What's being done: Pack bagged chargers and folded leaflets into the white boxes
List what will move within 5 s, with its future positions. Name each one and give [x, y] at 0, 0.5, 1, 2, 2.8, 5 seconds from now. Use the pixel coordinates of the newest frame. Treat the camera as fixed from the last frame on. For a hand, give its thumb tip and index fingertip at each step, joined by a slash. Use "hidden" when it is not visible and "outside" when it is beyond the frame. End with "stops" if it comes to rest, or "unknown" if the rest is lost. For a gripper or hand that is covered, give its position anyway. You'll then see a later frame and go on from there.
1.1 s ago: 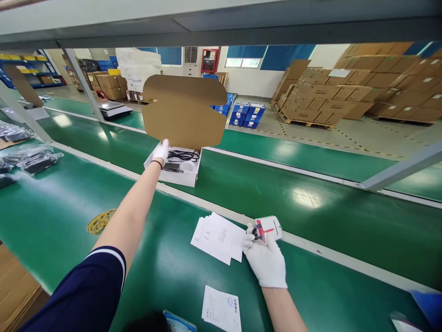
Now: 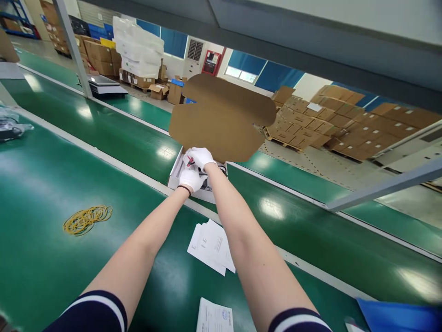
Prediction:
bagged white charger with black cables: hidden [191, 176] [205, 184] [205, 184] hidden hidden
folded white leaflet: hidden hidden hidden [226, 247] [186, 225] [209, 257]
small white printed card: hidden hidden hidden hidden [207, 316] [198, 262]
bagged white charger with black cables: [354, 327] [354, 327] [354, 327] [354, 327] [354, 327] outside

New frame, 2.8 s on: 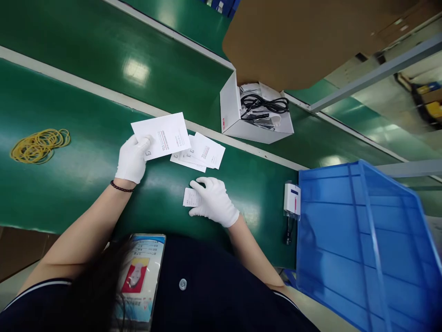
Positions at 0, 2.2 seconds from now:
folded white leaflet: [162, 136] [190, 159]
small white printed card: [193, 196] [180, 164]
left hand: [153, 137]/[152, 134] [187, 164]/[185, 159]
right hand: [191, 214]/[192, 186] [280, 195]/[297, 206]

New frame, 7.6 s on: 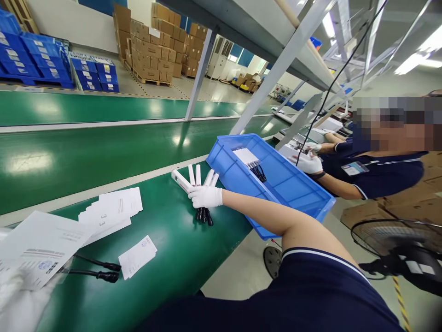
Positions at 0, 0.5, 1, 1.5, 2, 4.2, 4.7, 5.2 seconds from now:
folded white leaflet: hidden hidden [85, 237] [149, 298] [150, 280] hidden [80, 144] [80, 144]
bagged white charger with black cables: hidden hidden [44, 233] [95, 288] [153, 265] [26, 150] [56, 155] [77, 158]

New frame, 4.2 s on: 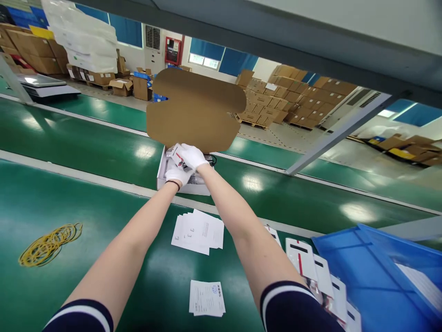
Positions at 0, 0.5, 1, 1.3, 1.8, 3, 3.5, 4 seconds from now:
bagged white charger with black cables: [179, 157] [186, 164] [191, 169] [202, 176] [202, 176] hidden hidden hidden
folded white leaflet: hidden hidden hidden hidden [209, 226] [194, 248] [169, 219] [186, 229]
small white printed card: [207, 298] [207, 298] [207, 298] [207, 298] [207, 298] [207, 298] [200, 297] [223, 278]

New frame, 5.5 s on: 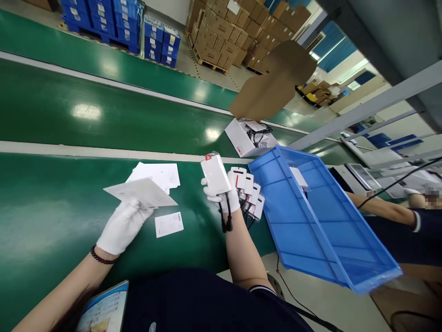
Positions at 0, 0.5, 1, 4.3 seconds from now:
bagged white charger with black cables: [215, 174] [111, 158] [176, 211] [202, 170]
folded white leaflet: [141, 193] [140, 170] [201, 253] [40, 88]
left hand: [144, 197]/[148, 195] [142, 177]/[150, 162] [183, 231]/[186, 221] [75, 110]/[76, 116]
right hand: [229, 170]/[204, 175] [184, 194]/[175, 195] [174, 242]/[164, 197] [203, 172]/[194, 171]

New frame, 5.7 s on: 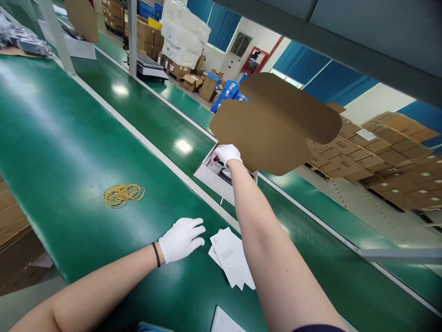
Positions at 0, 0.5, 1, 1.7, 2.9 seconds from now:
bagged white charger with black cables: [218, 159] [226, 168] [239, 177] [270, 202] hidden
folded white leaflet: hidden hidden hidden [221, 260] [237, 273]
small white printed card: [227, 322] [227, 322] [227, 322] [227, 322] [255, 327]
left hand: [203, 240]/[203, 236] [202, 240]/[204, 234] [202, 237]/[202, 229] [222, 262]/[222, 227] [236, 279]/[232, 265]
right hand: [218, 155]/[217, 155] [221, 164]/[225, 163] [233, 177]/[235, 171] [233, 266]/[229, 264] [256, 315]/[250, 321]

